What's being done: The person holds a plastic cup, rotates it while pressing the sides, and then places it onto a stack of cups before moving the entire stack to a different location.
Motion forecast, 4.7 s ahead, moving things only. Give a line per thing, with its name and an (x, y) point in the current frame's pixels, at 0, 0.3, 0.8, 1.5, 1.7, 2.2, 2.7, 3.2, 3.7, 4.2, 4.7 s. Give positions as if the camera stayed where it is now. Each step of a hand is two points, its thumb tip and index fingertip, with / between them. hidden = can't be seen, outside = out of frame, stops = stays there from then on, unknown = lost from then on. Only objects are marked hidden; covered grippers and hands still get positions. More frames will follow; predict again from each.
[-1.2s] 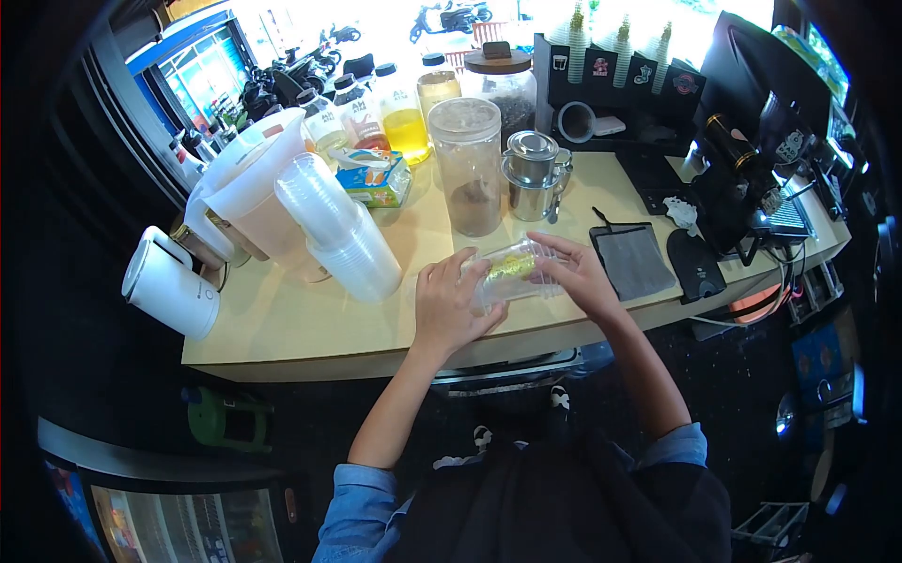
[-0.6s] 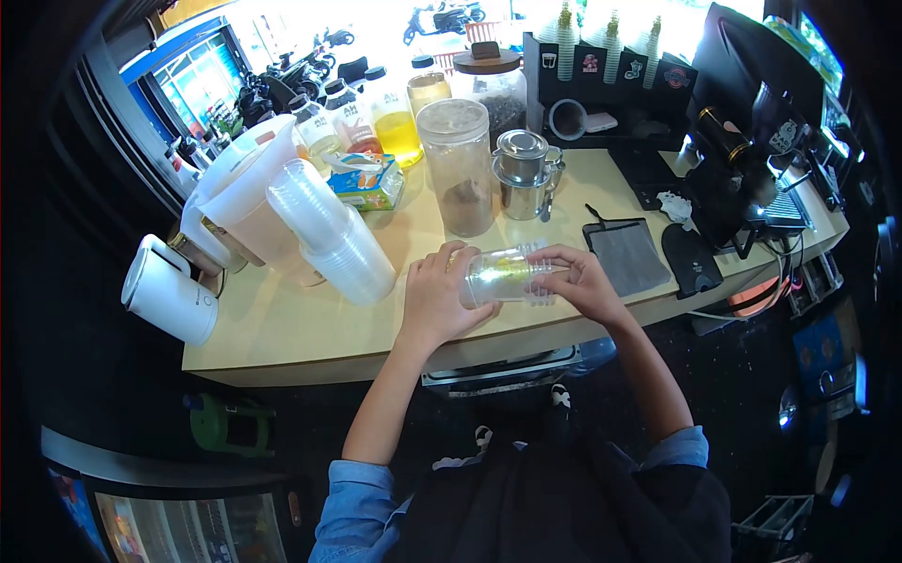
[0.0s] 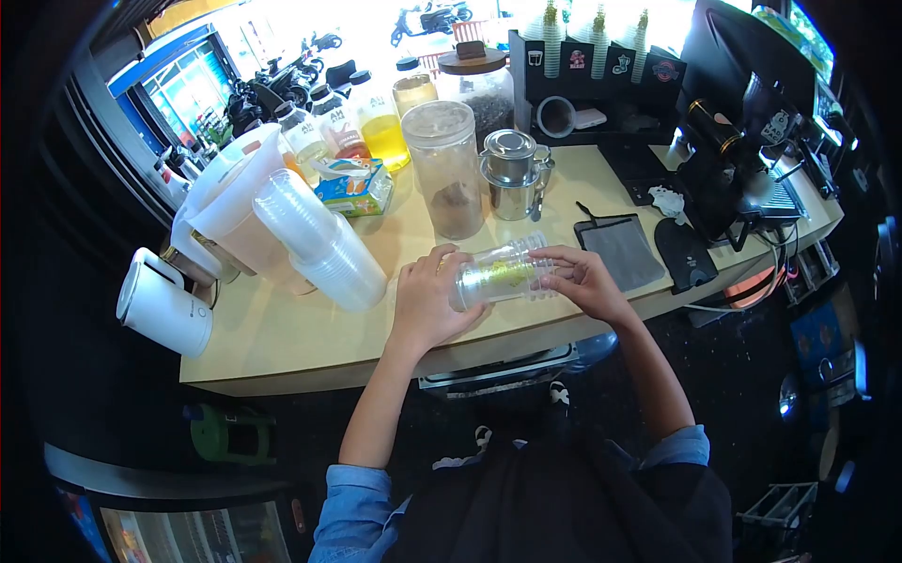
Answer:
left hand: (481, 305)/(468, 261) (481, 305)/(467, 261) (481, 301)/(466, 260) (484, 307)/(469, 266) (485, 306)/(470, 265) (484, 307)/(470, 268) (487, 307)/(472, 266) (529, 305)/(514, 241) (532, 301)/(518, 245) (532, 303)/(510, 233) (491, 309)/(478, 258)
right hand: (544, 282)/(529, 256) (537, 289)/(525, 257) (540, 294)/(530, 265) (525, 278)/(518, 248) (520, 279)/(512, 247) (541, 273)/(531, 250) (545, 277)/(535, 255) (524, 275)/(516, 250) (539, 276)/(532, 245) (522, 282)/(515, 259) (515, 285)/(507, 257)

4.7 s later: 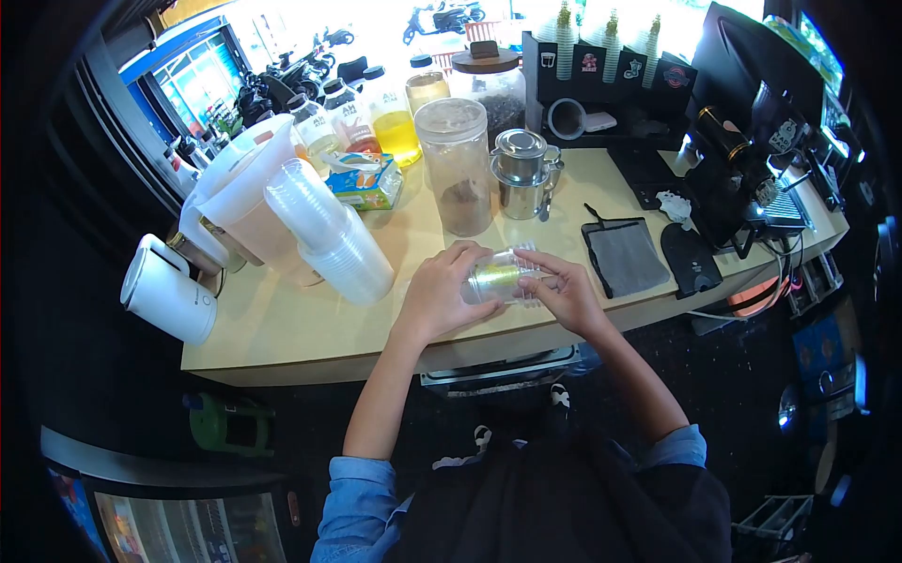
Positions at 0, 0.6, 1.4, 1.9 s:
stack of clear plastic cups with yellow print: (496, 279) (481, 281) (551, 228) (627, 90)
left hand: (498, 305)/(486, 255) (457, 319)/(434, 267) (542, 258)/(499, 198) (639, 108)/(588, 53)
right hand: (522, 282)/(515, 254) (520, 276)/(514, 255) (579, 228)/(583, 189) (648, 128)/(657, 99)

